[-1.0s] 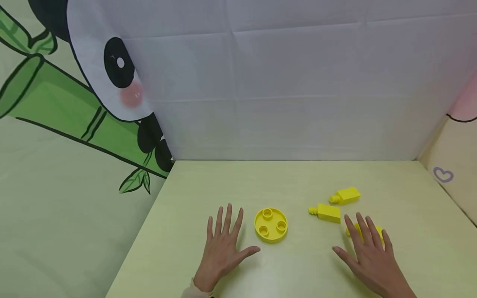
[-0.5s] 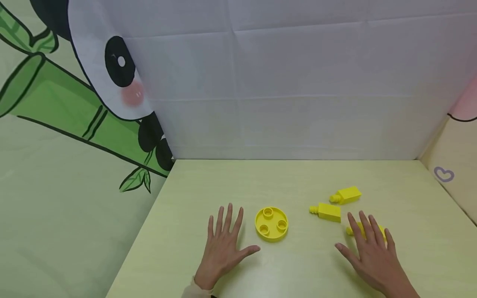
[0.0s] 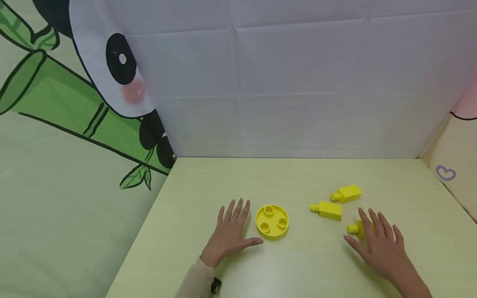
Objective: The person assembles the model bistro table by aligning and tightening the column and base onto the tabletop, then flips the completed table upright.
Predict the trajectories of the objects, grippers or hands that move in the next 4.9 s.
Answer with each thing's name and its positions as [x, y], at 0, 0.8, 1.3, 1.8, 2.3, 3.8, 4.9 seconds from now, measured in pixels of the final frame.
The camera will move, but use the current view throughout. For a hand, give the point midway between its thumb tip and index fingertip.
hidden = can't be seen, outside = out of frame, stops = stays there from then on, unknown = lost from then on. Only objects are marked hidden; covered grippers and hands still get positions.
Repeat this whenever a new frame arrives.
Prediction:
yellow square leg with threaded tip: [361, 228] [367, 230] [356, 226] [311, 219] [291, 217] [285, 218] [282, 215]
right hand: [345, 221] [368, 231] [355, 230] [310, 221] [287, 216] [284, 217] [277, 213]

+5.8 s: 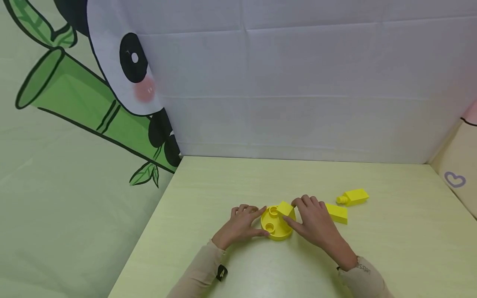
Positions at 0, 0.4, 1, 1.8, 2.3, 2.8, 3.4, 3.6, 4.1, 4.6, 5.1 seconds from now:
right hand: [281, 213] [282, 212] [280, 208] [286, 210] [289, 211] [287, 210] [289, 213] [290, 215] stops

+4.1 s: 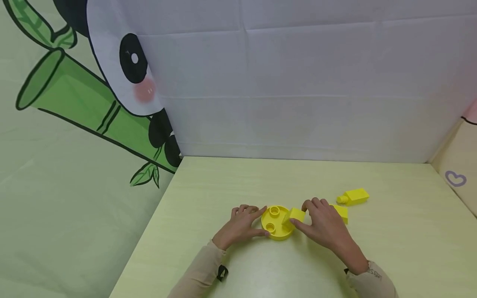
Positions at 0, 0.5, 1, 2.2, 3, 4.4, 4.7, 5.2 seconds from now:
right hand: [291, 217] [292, 217] [290, 218] [285, 221] [279, 218] [283, 213] [281, 210] [287, 211]

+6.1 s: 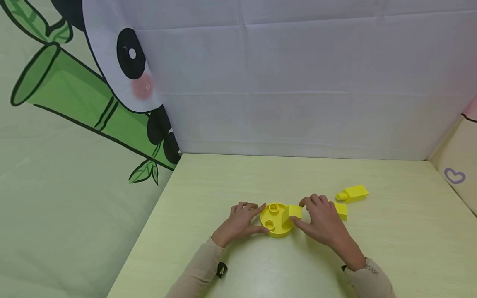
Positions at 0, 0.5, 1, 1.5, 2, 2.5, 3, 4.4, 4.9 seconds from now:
yellow square leg with threaded tip: [340, 210] [340, 210] [340, 210] [332, 207] [329, 207] [298, 193] [278, 197] stops
right hand: [289, 213] [289, 215] [298, 206] [332, 208] [329, 209] [295, 193] [275, 196] [272, 198] [270, 200]

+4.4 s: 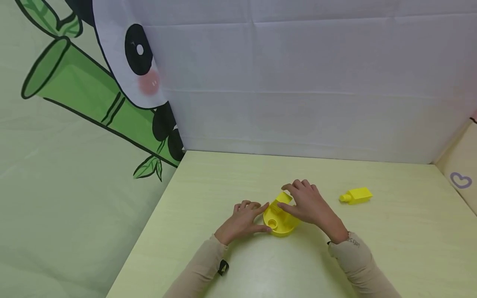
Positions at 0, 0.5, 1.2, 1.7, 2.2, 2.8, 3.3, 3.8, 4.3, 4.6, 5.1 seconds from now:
yellow square leg with threaded tip: [281, 202] [281, 202] [278, 204] [278, 202] [276, 201] [272, 200] [273, 199] [277, 194] [275, 196] [274, 197] [282, 192]
right hand: [275, 199] [274, 201] [276, 203] [276, 202] [271, 201] [267, 198] [270, 199] [273, 194] [269, 193] [267, 194] [276, 189]

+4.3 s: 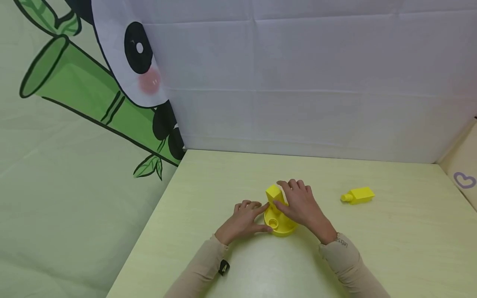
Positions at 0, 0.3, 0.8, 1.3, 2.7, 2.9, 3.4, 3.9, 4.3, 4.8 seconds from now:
yellow square leg with threaded tip: [275, 196] [275, 198] [281, 193] [279, 198] [282, 202] [281, 203] [278, 205] [276, 205] [275, 204] [274, 200]
right hand: [269, 194] [267, 194] [277, 189] [277, 193] [279, 202] [278, 201] [275, 203] [273, 205] [268, 201] [269, 199]

